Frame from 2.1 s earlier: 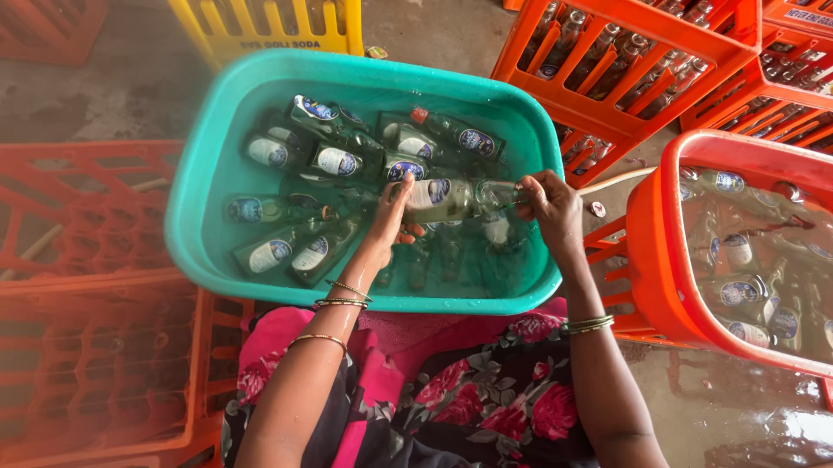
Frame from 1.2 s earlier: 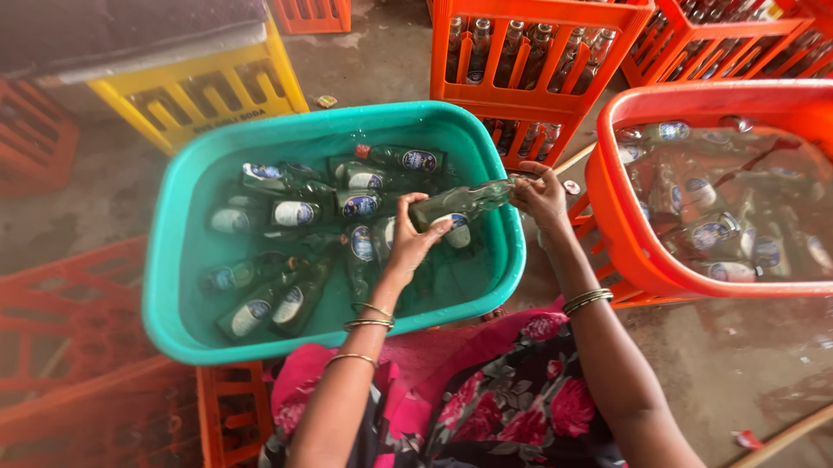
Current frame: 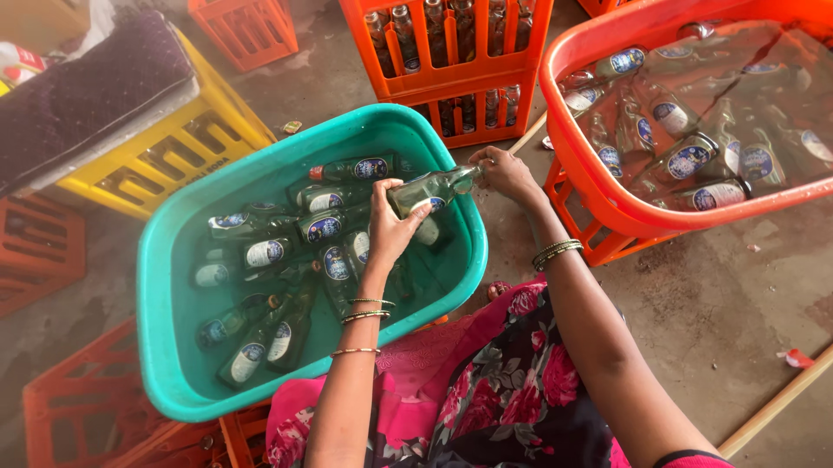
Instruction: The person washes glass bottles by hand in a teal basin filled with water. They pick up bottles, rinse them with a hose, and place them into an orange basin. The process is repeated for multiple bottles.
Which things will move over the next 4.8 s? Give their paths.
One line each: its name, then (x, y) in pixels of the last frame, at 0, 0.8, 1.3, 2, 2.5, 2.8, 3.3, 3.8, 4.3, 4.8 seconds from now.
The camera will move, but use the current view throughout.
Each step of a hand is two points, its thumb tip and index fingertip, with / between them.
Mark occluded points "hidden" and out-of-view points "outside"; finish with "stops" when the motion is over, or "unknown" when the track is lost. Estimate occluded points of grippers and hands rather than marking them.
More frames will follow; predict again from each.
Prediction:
left hand: (428, 206)/(398, 183) (440, 198)/(402, 189) (445, 203)/(408, 185) stops
right hand: (479, 158)/(472, 160) (497, 151)/(493, 143) (519, 151)/(514, 150) (516, 151)/(511, 151) (513, 151)/(509, 150) (511, 150)/(507, 151) (513, 151)/(506, 151) (507, 152)/(503, 152) stops

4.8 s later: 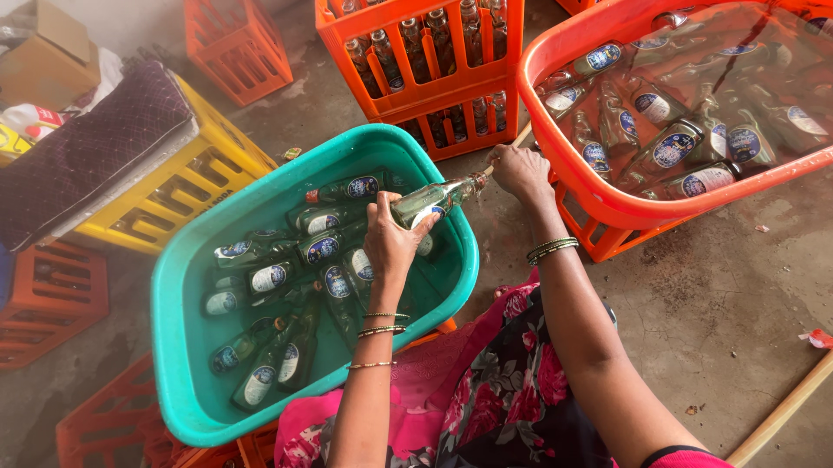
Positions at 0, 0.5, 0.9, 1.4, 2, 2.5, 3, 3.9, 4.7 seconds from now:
glass soda bottle with blue and white label: (434, 200) (434, 200) (434, 199) (363, 257) (366, 293) (377, 298) (378, 300) (387, 309) (395, 288)
right hand: (494, 159)/(492, 159) (492, 159)/(489, 159) (478, 163)/(480, 166) (391, 216)/(411, 229) (409, 287)/(397, 262) (414, 284)/(401, 262) (418, 280)/(405, 265) (421, 282)/(409, 267) (400, 252)/(414, 235)

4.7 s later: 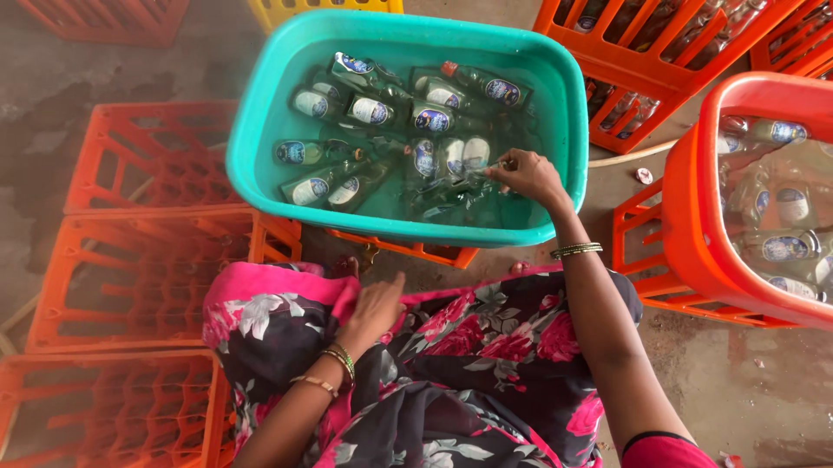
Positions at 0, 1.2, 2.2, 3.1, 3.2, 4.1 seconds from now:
glass soda bottle with blue and white label: (456, 199) (468, 147) (460, 214) (450, 227) (450, 226) (463, 159)
left hand: (405, 304)/(400, 278) (410, 136)/(429, 139) (424, 236)/(426, 201) (416, 228)/(412, 195) (418, 226)/(412, 195) (422, 143)/(425, 146)
right hand: (485, 172)/(502, 167) (536, 115)/(532, 137) (503, 224)/(506, 205) (495, 226)/(491, 209) (498, 228)/(493, 212) (525, 137)/(522, 142)

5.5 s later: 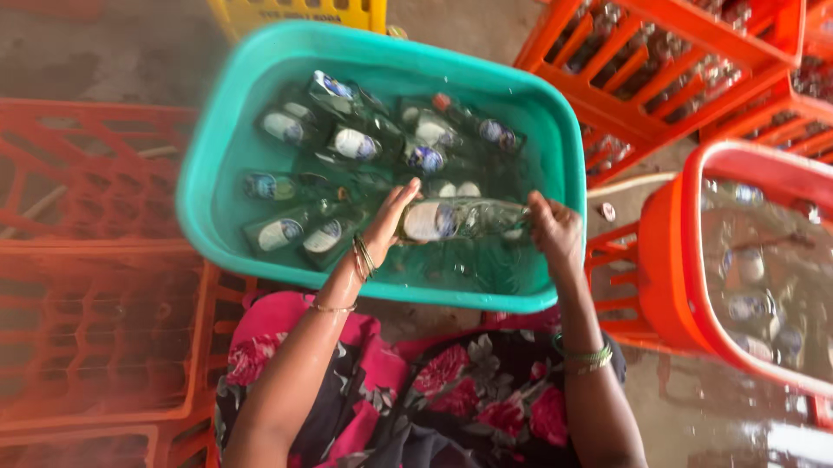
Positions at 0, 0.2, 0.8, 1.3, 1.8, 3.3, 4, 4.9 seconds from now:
glass soda bottle with blue and white label: (459, 218) (482, 215) (522, 212) (548, 194) (550, 201) (561, 192) (562, 189) (568, 191)
left hand: (411, 185)/(420, 197) (437, 197)/(440, 187) (496, 201)/(486, 186) (524, 162)/(507, 172) (531, 173)/(513, 172) (553, 170)/(535, 150) (553, 168)/(535, 147) (567, 175)/(550, 151)
right hand: (532, 193)/(527, 216) (565, 196)/(547, 222) (605, 202)/(584, 226) (636, 189)/(603, 211) (638, 195)/(608, 203) (685, 218)/(687, 205) (684, 219)/(681, 203) (684, 218)/(674, 202)

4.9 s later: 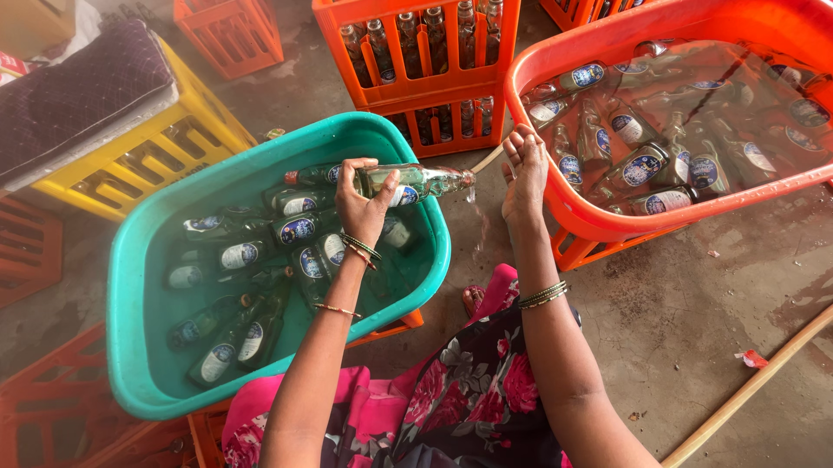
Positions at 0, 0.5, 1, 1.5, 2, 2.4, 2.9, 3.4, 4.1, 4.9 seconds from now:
glass soda bottle with blue and white label: (411, 183) (348, 214) (360, 280) (381, 286) (387, 290) (387, 290) (389, 290) (377, 264) (325, 254) (340, 246)
left hand: (398, 173)/(375, 164) (324, 204)/(310, 196) (339, 311)/(328, 276) (351, 301)/(330, 275) (350, 309)/(330, 286) (349, 309)/(329, 286) (355, 312)/(337, 287) (378, 315)/(364, 276) (275, 243)/(292, 248) (286, 235)/(306, 250)
right hand: (533, 134)/(521, 126) (401, 206)/(404, 198) (388, 281)/(387, 253) (417, 271)/(408, 249) (420, 271)/(411, 254) (423, 274)/(410, 256) (422, 277)/(409, 259) (386, 236)/(386, 216) (369, 214)/(372, 206) (388, 211)/(392, 207)

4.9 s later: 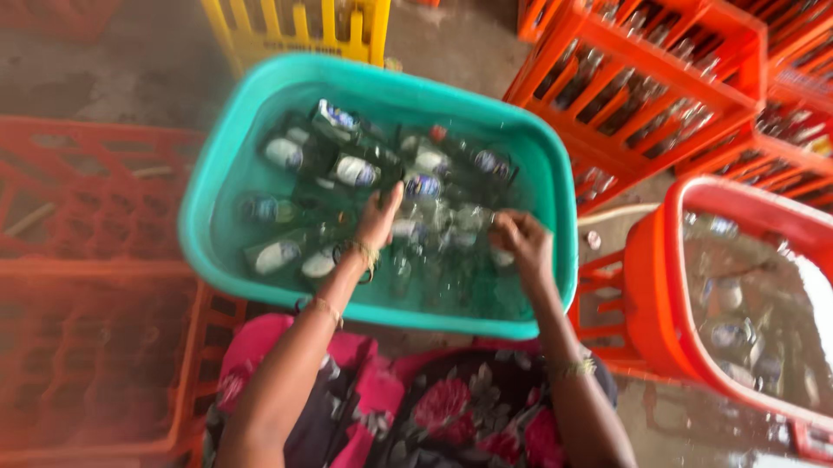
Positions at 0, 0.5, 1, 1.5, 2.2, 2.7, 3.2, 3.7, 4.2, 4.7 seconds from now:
glass soda bottle with blue and white label: (439, 222) (436, 220) (430, 220) (430, 222) (432, 222) (421, 213) (400, 201) (410, 181) (432, 164) (286, 73)
left hand: (401, 180)/(401, 203) (399, 182)/(396, 199) (413, 189)/(403, 184) (416, 191)/(404, 181) (424, 194)/(409, 179) (418, 181)/(420, 184) (389, 169)/(396, 175) (391, 158)/(405, 159) (477, 206)/(473, 193) (321, 148)/(294, 107)
right hand: (509, 225)/(506, 221) (503, 231)/(502, 226) (463, 270)/(476, 237) (459, 273)/(474, 241) (462, 275)/(476, 245) (462, 241)/(448, 247) (438, 181)/(426, 180) (465, 174)/(441, 182) (478, 178)/(452, 180) (497, 255)/(497, 252)

